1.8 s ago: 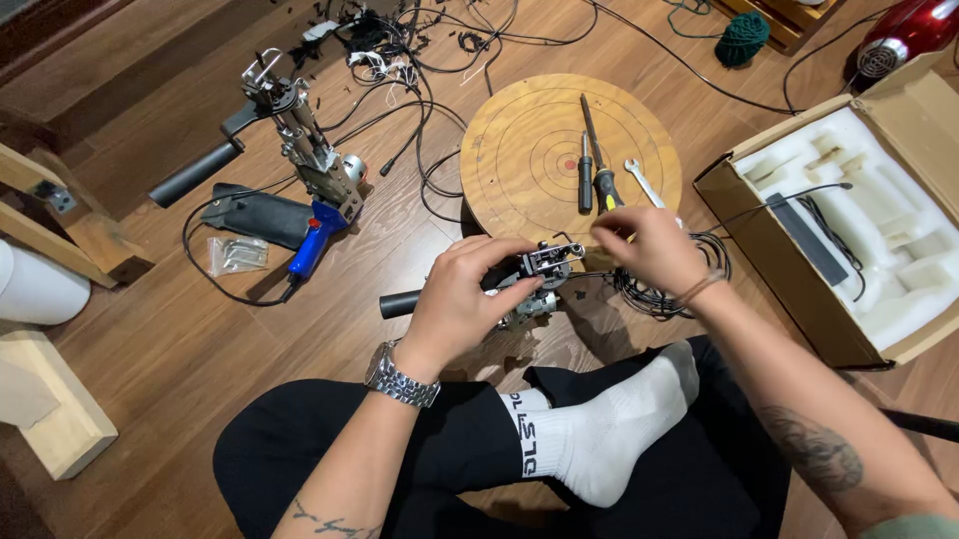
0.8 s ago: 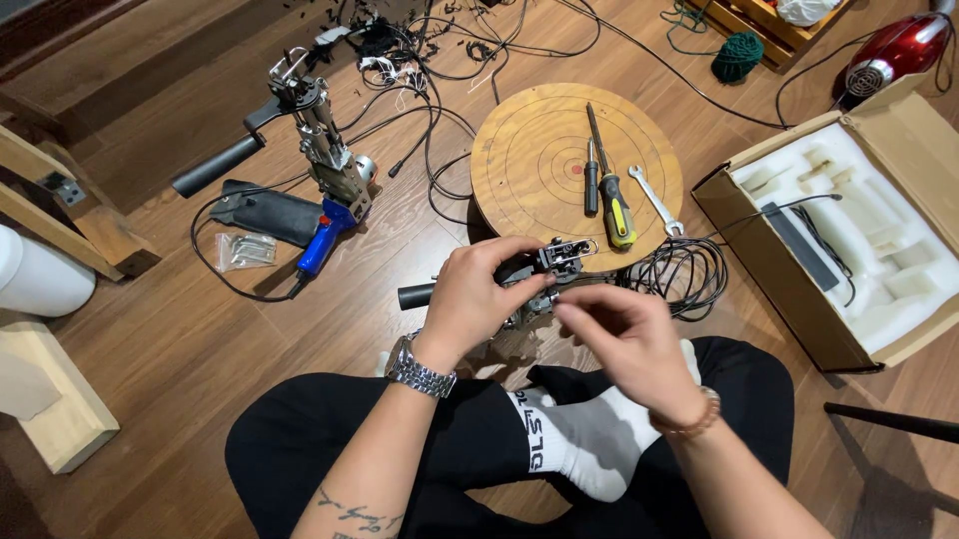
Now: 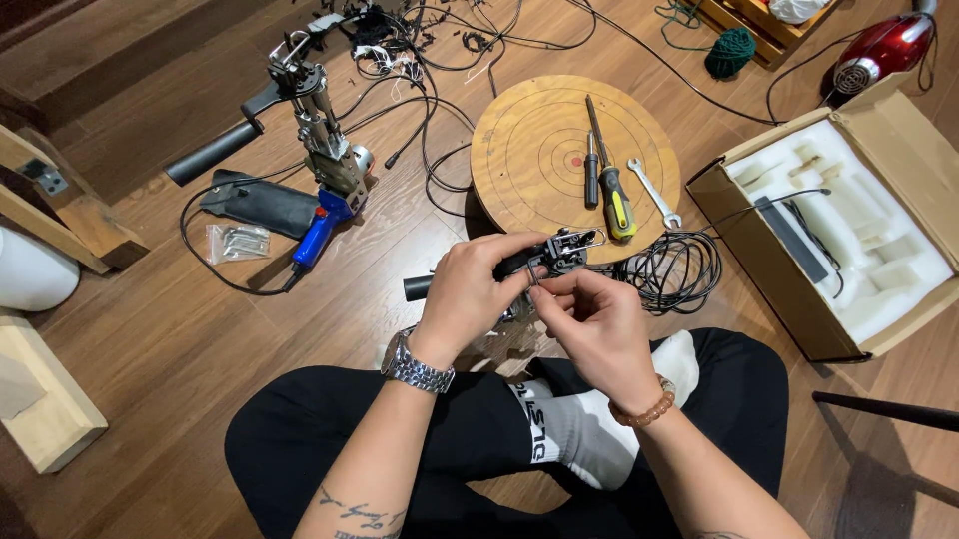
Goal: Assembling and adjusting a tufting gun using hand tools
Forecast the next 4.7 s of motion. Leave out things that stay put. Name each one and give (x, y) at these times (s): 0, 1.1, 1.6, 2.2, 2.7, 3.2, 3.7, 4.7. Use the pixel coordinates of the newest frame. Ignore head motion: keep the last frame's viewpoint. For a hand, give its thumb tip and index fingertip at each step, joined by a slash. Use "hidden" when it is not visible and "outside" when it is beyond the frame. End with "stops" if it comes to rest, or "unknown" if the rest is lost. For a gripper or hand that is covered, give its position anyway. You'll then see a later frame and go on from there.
small black hex key: (532, 277) (529, 271) (527, 273) (535, 272) (537, 259) stops
left hand: (540, 270)/(548, 239) (522, 272)/(541, 240) (518, 263)/(538, 247) (531, 263)/(540, 250) (540, 266)/(535, 262) (548, 275)/(539, 271) (531, 259)/(537, 250) (529, 243)/(544, 238)
right hand: (534, 293)/(535, 286) (529, 285)/(529, 285) (529, 286)/(531, 284) (532, 289)/(533, 283) (552, 297)/(616, 228) (536, 302)/(555, 220) (523, 287)/(548, 231) (559, 268)/(567, 216)

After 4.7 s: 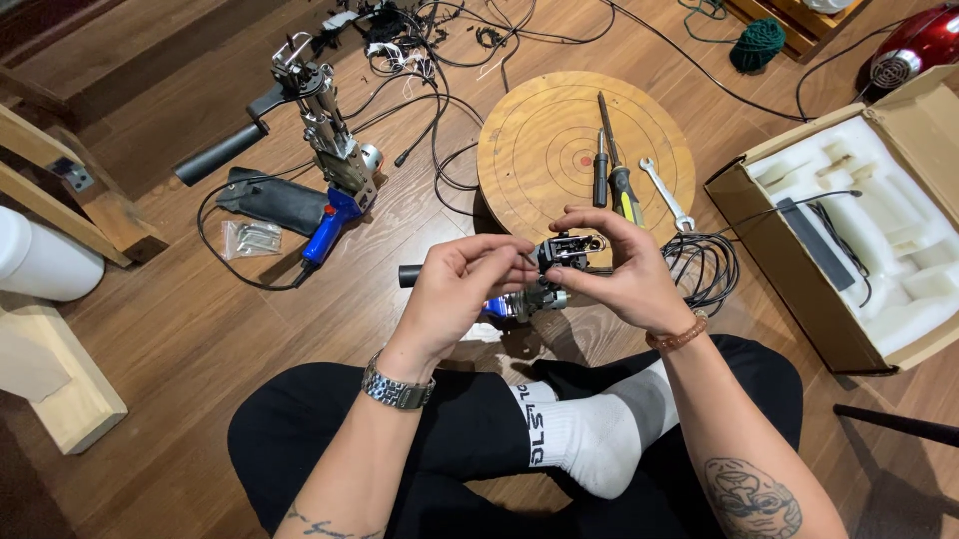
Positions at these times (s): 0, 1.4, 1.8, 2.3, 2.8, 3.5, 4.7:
small black hex key: (527, 260) (524, 226) (528, 230) (533, 239) (540, 247) (535, 253) (531, 255)
left hand: (517, 249)/(534, 243) (526, 247)/(525, 232) (527, 256)/(534, 227) (529, 253)/(541, 231) (533, 257)/(536, 259) (536, 265)/(535, 267) (543, 262)/(547, 280)
right hand: (550, 274)/(558, 221) (545, 271)/(545, 239) stops

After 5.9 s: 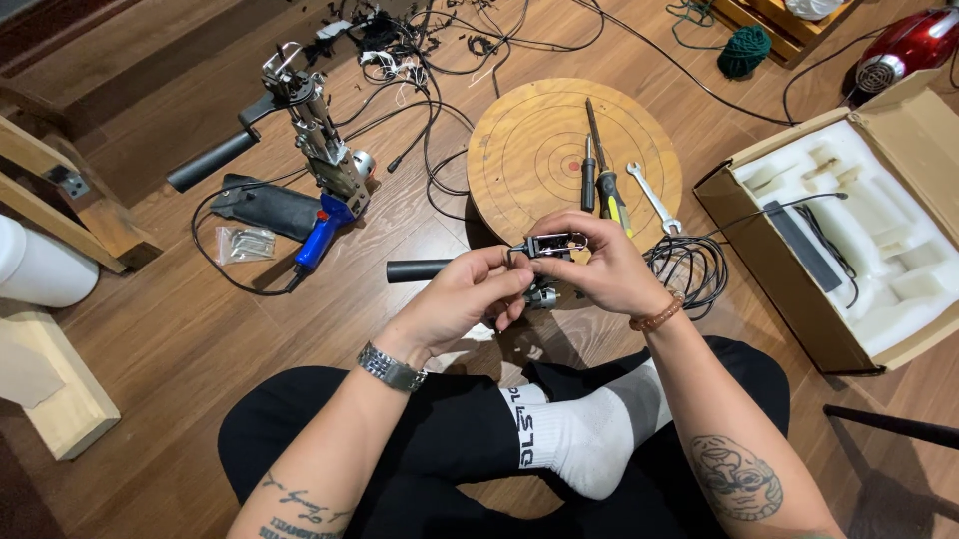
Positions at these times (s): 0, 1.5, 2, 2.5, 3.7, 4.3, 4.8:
tufting gun with blue handle: (536, 279) (538, 276) (512, 280) stops
small black hex key: (511, 255) (499, 253) (389, 293) (284, 291) (282, 251) (257, 286) (254, 297)
clear plastic bag of hex keys: (246, 246) (246, 246) (246, 246) (246, 246) (229, 251) (266, 305) (266, 317)
left hand: (526, 278)/(532, 276) (513, 264)/(522, 264) (414, 316)/(417, 299) (290, 328)/(295, 312) (224, 249)/(222, 238) (275, 297)/(268, 281) (274, 311)/(269, 292)
right hand: (532, 264)/(530, 236) (532, 267)/(525, 235) (403, 332)/(400, 283) (290, 298)/(295, 295) (281, 259)/(284, 259) (266, 293)/(261, 287) (261, 304)/(260, 296)

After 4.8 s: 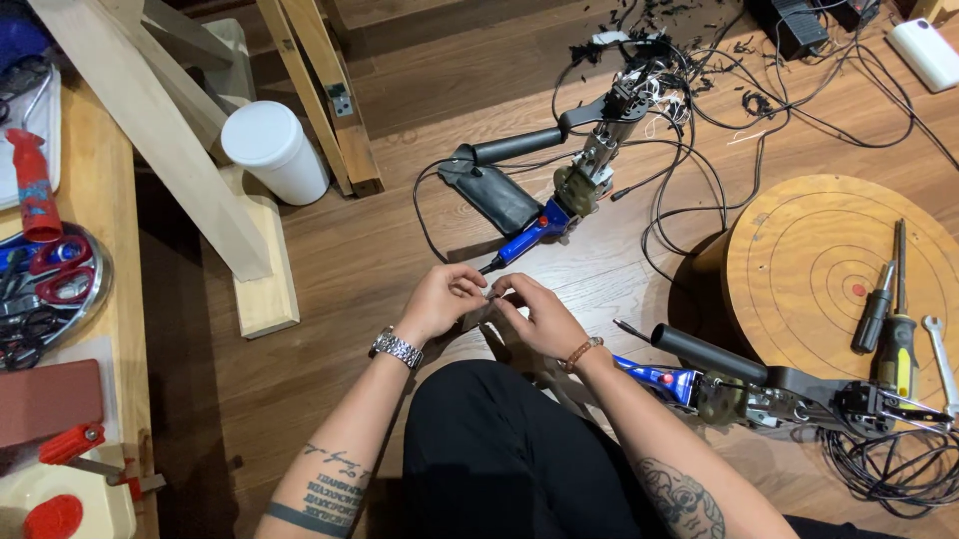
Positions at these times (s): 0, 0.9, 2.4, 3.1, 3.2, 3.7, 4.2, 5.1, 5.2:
clear plastic bag of hex keys: (479, 308) (480, 313) (487, 303) (483, 314) (483, 311) (508, 317) (525, 317) (568, 352) (583, 374)
left hand: (484, 304)/(485, 283) (484, 306)/(486, 302) (479, 300)/(480, 299) (481, 293)/(481, 292) (484, 320)/(476, 294) (515, 312)/(520, 306) (545, 321)/(550, 314) (586, 374)/(594, 369) (606, 395)/(615, 392)
right hand: (497, 302)/(497, 293) (497, 306)/(495, 299) (498, 286)/(500, 278) (496, 311)/(494, 306) (499, 309)/(498, 303) (524, 312)/(522, 305) (546, 319)/(547, 314) (620, 392)/(622, 380) (628, 431)/(637, 388)

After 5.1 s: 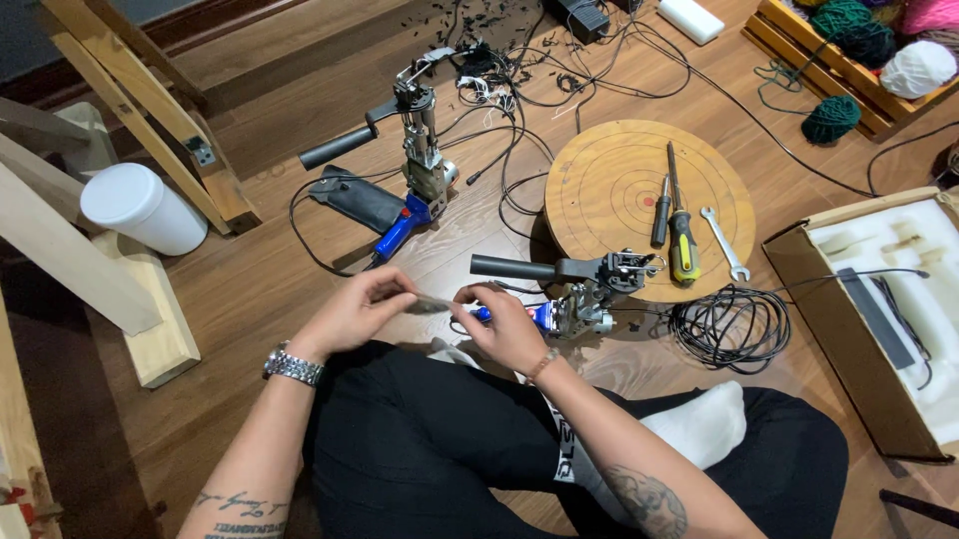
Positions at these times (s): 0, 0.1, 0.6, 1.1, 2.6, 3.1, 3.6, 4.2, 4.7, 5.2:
clear plastic bag of hex keys: (430, 304) (445, 318) (668, 331) (702, 215) (757, 150) stops
round wooden stool: (649, 205) (649, 205) (649, 205) (649, 205) (711, 144) stops
coiled black power cord: (730, 328) (730, 328) (730, 328) (730, 328) (730, 328) (727, 336) (731, 330) (688, 272) (684, 282) (684, 286)
black cable with barrel plug: (474, 177) (474, 177) (474, 177) (474, 177) (474, 177) (474, 177) (490, 174) (513, 176) (528, 166) (530, 171)
left hand: (413, 301)/(421, 296) (432, 313)/(441, 310) (470, 301)/(474, 291) (450, 253)/(457, 258) (566, 264)/(542, 246) (505, 185)/(494, 181) (471, 190)/(481, 185) (513, 179)/(512, 180) (531, 164)/(531, 169) (532, 165)/(530, 167)
right hand: (452, 312)/(454, 303) (458, 337)/(461, 304) (699, 321)/(694, 312) (732, 192)/(739, 190) (678, 211)/(687, 189) (850, 256)/(856, 264) (863, 243)/(868, 249) (732, 153)/(704, 155) (553, 181)/(540, 192) (540, 189)/(530, 197)

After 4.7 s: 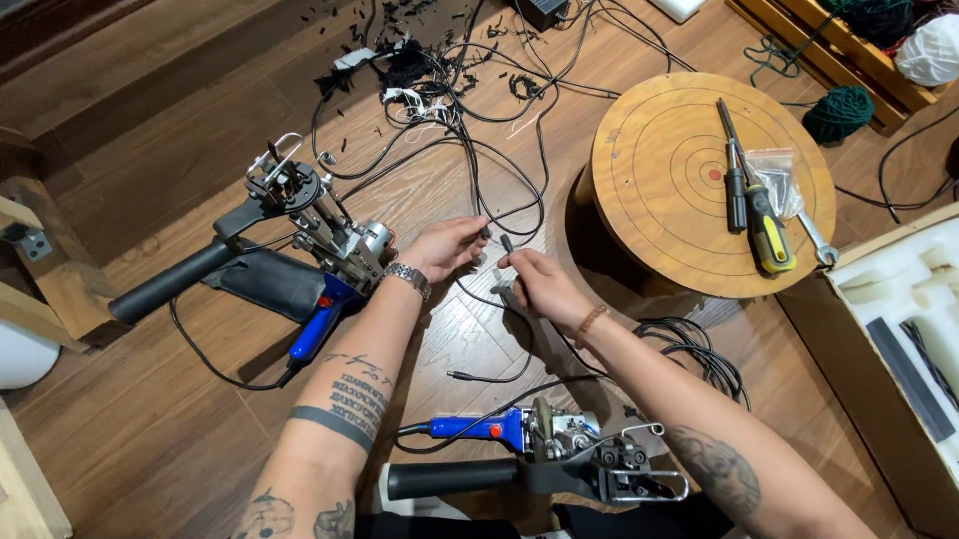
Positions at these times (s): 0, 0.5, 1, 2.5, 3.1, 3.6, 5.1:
tufting gun with blue handle: (551, 455) (551, 455) (551, 455) (551, 455) (551, 455) (551, 455) (650, 397)
coiled black power cord: (689, 359) (688, 360) (690, 364) (698, 382) (698, 384) (704, 390) outside
black cable with barrel plug: (482, 222) (485, 228) (466, 234) (435, 241) (435, 241) (435, 241) hidden
black power adapter cable: (509, 326) (509, 326) (509, 326) (491, 244) (499, 266) (505, 277) (683, 351)
left hand: (486, 220)/(487, 221) (487, 221)/(485, 219) (466, 227)/(466, 227) (502, 249)/(497, 236) (510, 272)/(504, 260) (507, 294)/(503, 287) (495, 531)/outside
right hand: (516, 252)/(501, 264) (501, 258)/(488, 269) (529, 276)/(526, 270) (527, 289)/(506, 292) (529, 302)/(516, 311) (526, 303)/(512, 315) outside/(724, 507)

